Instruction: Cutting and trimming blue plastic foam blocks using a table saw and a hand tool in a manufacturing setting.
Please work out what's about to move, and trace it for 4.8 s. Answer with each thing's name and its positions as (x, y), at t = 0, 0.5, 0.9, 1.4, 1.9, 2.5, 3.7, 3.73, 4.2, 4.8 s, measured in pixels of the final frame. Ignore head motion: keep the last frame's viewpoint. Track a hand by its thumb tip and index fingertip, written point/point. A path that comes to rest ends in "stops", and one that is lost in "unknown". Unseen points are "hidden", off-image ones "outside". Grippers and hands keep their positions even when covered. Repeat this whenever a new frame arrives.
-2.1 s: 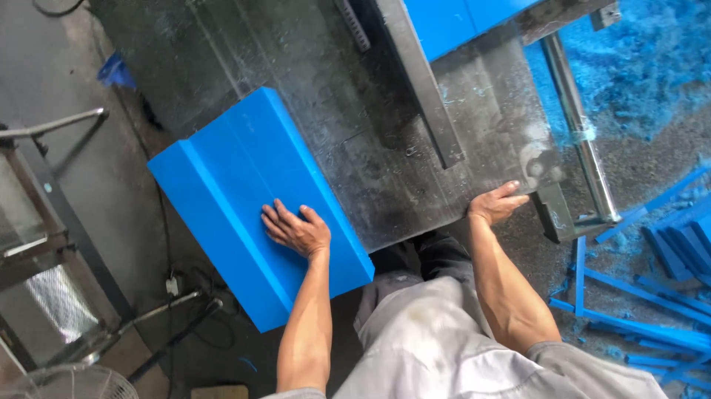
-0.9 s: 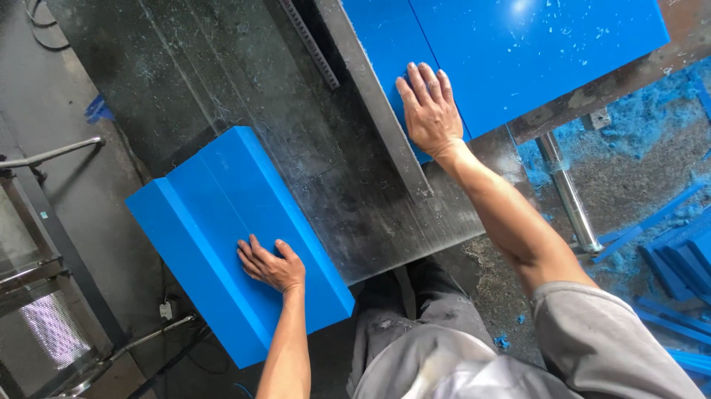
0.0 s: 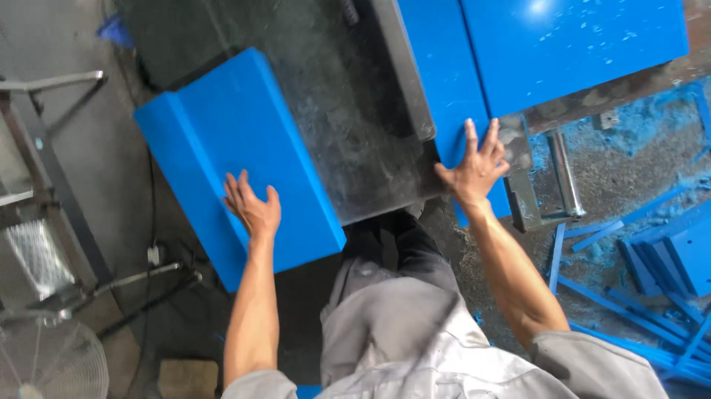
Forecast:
blue foam strip: (453, 94) (484, 256) (319, 190) (246, 178) (236, 178) stops
left hand: (268, 189)/(241, 172) (210, 207)/(203, 203) (220, 201)/(215, 201) (217, 200)/(213, 199) (218, 200)/(213, 199) (222, 205)/(214, 208) (277, 217)/(246, 212) (279, 215)/(248, 210) (273, 217)/(245, 212) (271, 220)/(248, 214)
right hand: (439, 170)/(470, 125) (466, 319)/(510, 279) (314, 258)/(337, 217) (261, 225)/(246, 198) (290, 239)/(286, 216) (448, 284)/(454, 279) (468, 248)/(471, 240) (468, 250)/(471, 242) (468, 269)/(476, 264) (507, 213)/(510, 204)

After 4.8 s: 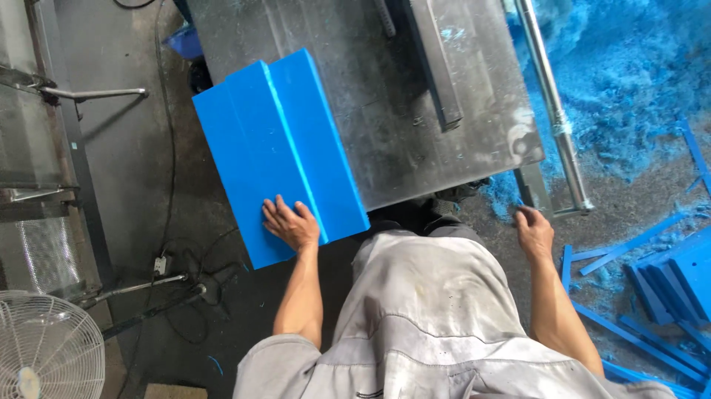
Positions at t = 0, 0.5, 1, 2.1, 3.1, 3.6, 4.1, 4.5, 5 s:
right hand: (518, 214)/(520, 208) (526, 170)/(540, 162) (521, 174)/(543, 151) stops

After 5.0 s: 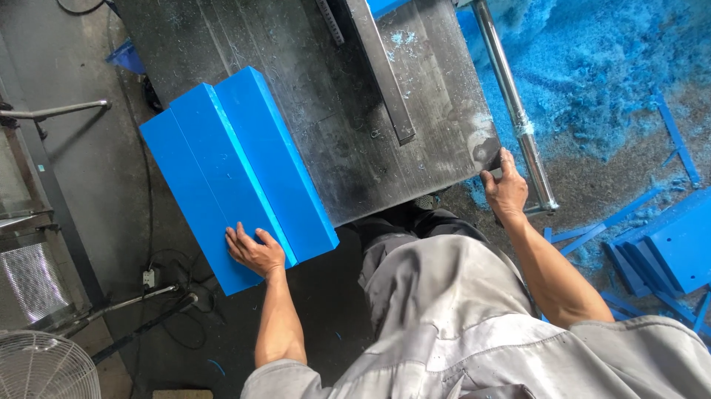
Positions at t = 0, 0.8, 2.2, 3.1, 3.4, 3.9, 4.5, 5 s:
blue foam strip: (383, 6) (383, 6) (395, 12) (429, 100) (459, 178) (321, 161) (277, 149) (286, 151)
left hand: (257, 229)/(238, 223) (257, 227)/(239, 221) (255, 221)/(238, 218) (255, 220)/(235, 212) (263, 216)/(242, 208) (245, 215)/(204, 212) (231, 219)/(210, 211) (229, 215)/(209, 214)
right hand: (482, 173)/(506, 147) (483, 170)/(507, 146) (407, 62)/(400, 40) (423, 168)/(449, 120) (454, 234)/(490, 192) (312, 212)/(338, 169) (289, 206)/(277, 174) (399, 216)/(406, 197)

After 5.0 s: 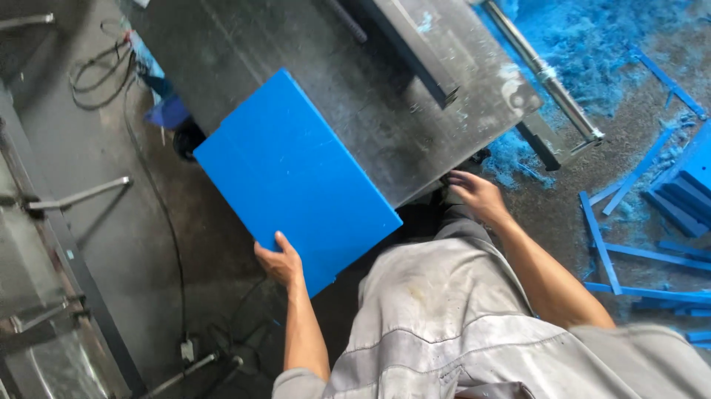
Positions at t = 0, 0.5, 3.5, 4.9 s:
left hand: (279, 234)/(256, 241) (299, 228)/(275, 233) unknown
right hand: (453, 188)/(453, 171) (525, 239)/(527, 237) (548, 225)/(549, 220) (551, 211)/(550, 203)

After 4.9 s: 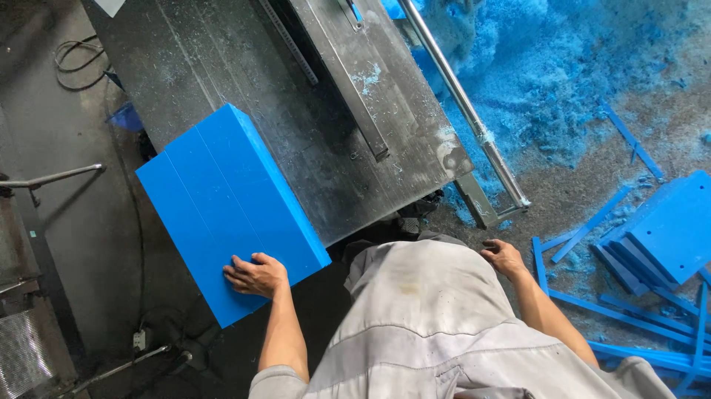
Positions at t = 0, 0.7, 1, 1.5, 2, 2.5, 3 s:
left hand: (255, 254)/(231, 256) (258, 255)/(235, 258) (260, 257)/(237, 258) (261, 256)/(238, 258) (319, 169)/(296, 160) (373, 98)/(346, 84) (357, 98)/(341, 83)
right hand: (481, 252)/(485, 242) (479, 230)/(480, 226) (454, 191)/(451, 188) (386, 147)/(389, 129) (386, 148)/(390, 130) (386, 151)/(390, 134) (383, 154)/(386, 133)

